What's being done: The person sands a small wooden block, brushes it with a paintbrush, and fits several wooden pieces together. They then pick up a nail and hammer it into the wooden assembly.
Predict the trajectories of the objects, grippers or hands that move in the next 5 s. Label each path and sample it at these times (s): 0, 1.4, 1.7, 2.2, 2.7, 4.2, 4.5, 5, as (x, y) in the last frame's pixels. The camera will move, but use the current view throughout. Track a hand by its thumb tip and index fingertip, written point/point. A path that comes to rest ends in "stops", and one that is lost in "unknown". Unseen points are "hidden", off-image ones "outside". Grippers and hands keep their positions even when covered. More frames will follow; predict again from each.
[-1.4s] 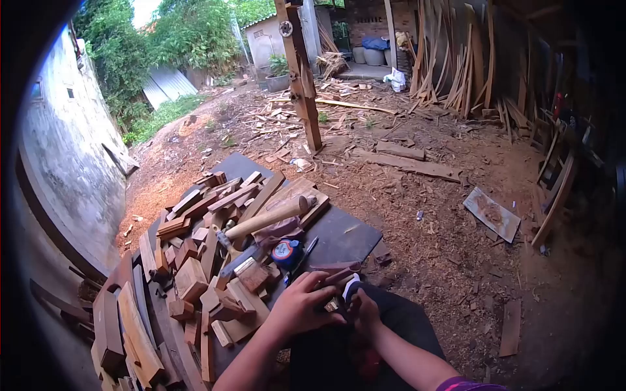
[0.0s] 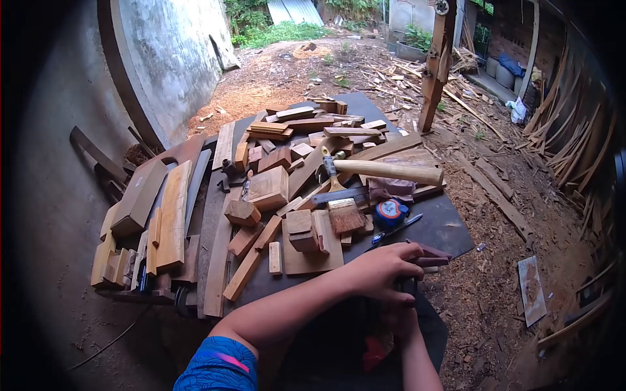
reddish-brown sandpaper piece: (430, 256) (429, 257) (429, 256) (431, 256) (431, 258) (428, 259) (417, 251) (410, 255)
left hand: (409, 300)/(420, 275) (409, 299)/(419, 278) (408, 298)/(419, 277) (409, 299)/(421, 276) (411, 299)/(424, 278) (409, 282)/(420, 279) (397, 276)/(412, 273) (379, 278)/(401, 279)
right hand: (389, 303)/(383, 296) (411, 275)/(398, 264) (409, 268)/(398, 257) (401, 270)/(393, 257) (388, 284)/(380, 274) (418, 295)/(417, 283) (422, 279)/(415, 269) (411, 261)/(403, 276)

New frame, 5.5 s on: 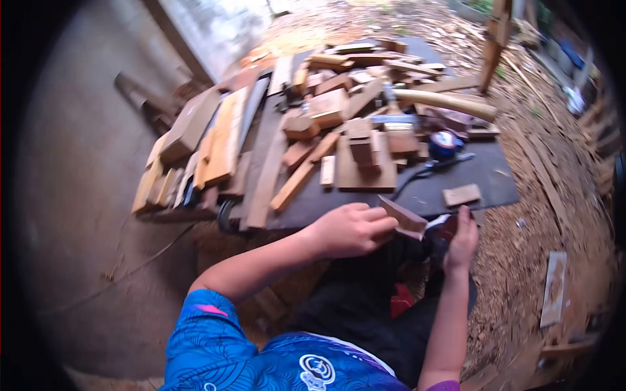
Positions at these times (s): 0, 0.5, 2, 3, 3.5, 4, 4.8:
small pale wooden block: (462, 195) (462, 195) (462, 195) (462, 195) (462, 195) (462, 195) (516, 220)
reddish-brown sandpaper piece: (403, 217) (280, 253) (225, 208) (237, 197) (235, 195) (327, 203) (484, 190)
left hand: (379, 240)/(382, 234) (261, 272)/(264, 271) (221, 226)/(227, 221) (234, 217)/(237, 211) (233, 236)/(231, 215) (304, 232)/(314, 226) (486, 202)/(490, 185)
right hand: (467, 207)/(456, 209) (441, 247)/(436, 248) (429, 258)/(429, 259) (431, 260)/(431, 259) (430, 262)/(429, 262) (445, 254)/(447, 246) (520, 211)/(518, 202)

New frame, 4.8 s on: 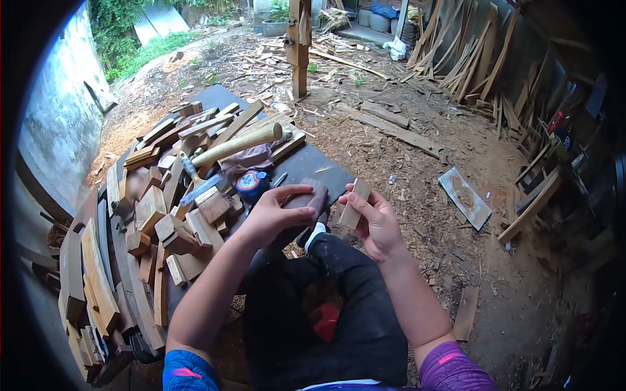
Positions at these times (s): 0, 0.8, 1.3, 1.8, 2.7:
small pale wooden block: (355, 203) (306, 194) (317, 180) (312, 242) (315, 188)
reddish-brown sandpaper piece: (306, 200) (289, 206) (293, 205) (295, 204) (289, 205)
left hand: (312, 211)/(312, 191) (295, 226)/(279, 194) (285, 219)/(280, 197) stops
right hand: (352, 195)/(348, 186) (296, 211)/(298, 195) (305, 200)/(304, 183) (310, 257)/(300, 235) (314, 182)/(304, 180)

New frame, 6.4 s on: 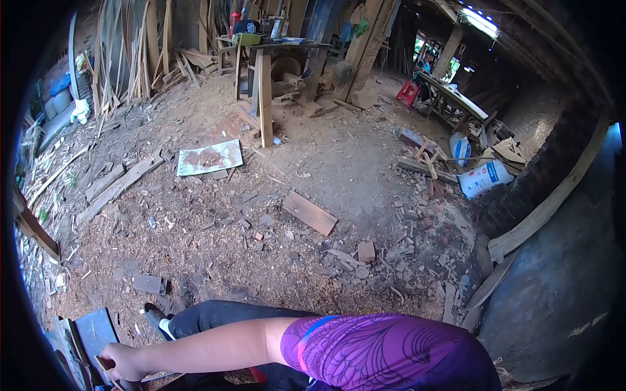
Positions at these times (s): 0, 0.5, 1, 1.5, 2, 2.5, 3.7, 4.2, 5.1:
reddish-brown sandpaper piece: (127, 385) (129, 387) (131, 389) (131, 389) (132, 390) outside outside outside (131, 387)

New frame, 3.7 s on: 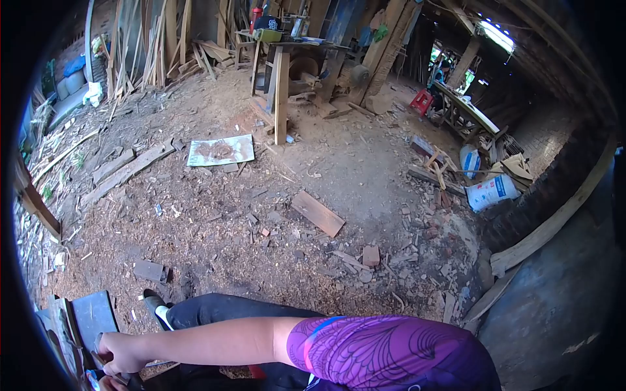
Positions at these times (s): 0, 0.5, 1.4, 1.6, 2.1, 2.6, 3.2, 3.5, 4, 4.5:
small pale wooden block: (99, 358) (99, 351) (96, 346) (96, 347) (109, 356) (125, 366) (117, 359) (123, 355) (107, 345) (125, 353)
reddish-brown sandpaper piece: (132, 381) (130, 384) (126, 374) (125, 373) (116, 368) (108, 362) (108, 362) stops
left hand: (116, 378)/(114, 376) (120, 382)/(112, 374) (118, 380)/(110, 376) (117, 380)/(110, 377) (127, 377)/(106, 369) (128, 378)/(99, 365) (127, 377)/(105, 367) stops
right hand: (111, 369)/(111, 363) (105, 364)/(108, 361) (102, 359)/(105, 356) (102, 359)/(105, 357) (111, 374)/(112, 376) (137, 372)/(116, 358) (125, 366)/(112, 357) (134, 363)/(119, 353) (118, 352)/(107, 342) (135, 362)/(120, 350)

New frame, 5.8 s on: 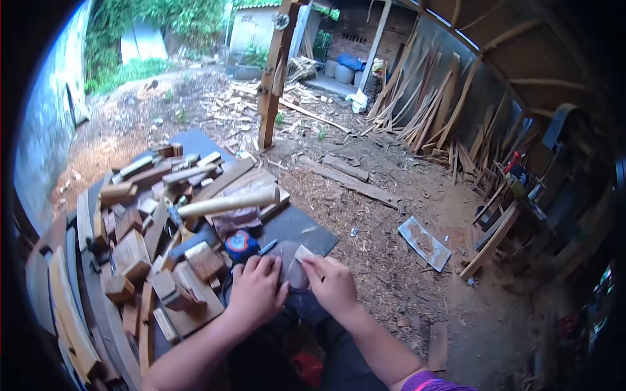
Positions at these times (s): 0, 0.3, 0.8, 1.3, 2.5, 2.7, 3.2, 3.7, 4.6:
small pale wooden block: (306, 257) (301, 258) (298, 261) (285, 264) hidden hidden hidden (287, 245) hidden
reddish-brown sandpaper piece: (290, 264) (285, 262) (290, 257) (292, 257) hidden hidden hidden (270, 286) hidden
left hand: (287, 287)/(277, 261) (288, 286)/(277, 261) (278, 285)/(278, 262) (282, 280)/(280, 267) (274, 280)/(271, 266) (271, 280)/(269, 265) (288, 280)/(281, 273) (283, 281)/(282, 267) (282, 281)/(283, 270)
right hand: (310, 263)/(314, 248) (300, 270)/(305, 252) (295, 279)/(298, 258) (275, 289)/(279, 286) (258, 248)/(260, 246) (256, 243)/(256, 241) (263, 248)/(263, 245) (265, 260)/(270, 255) (264, 253)/(269, 248)

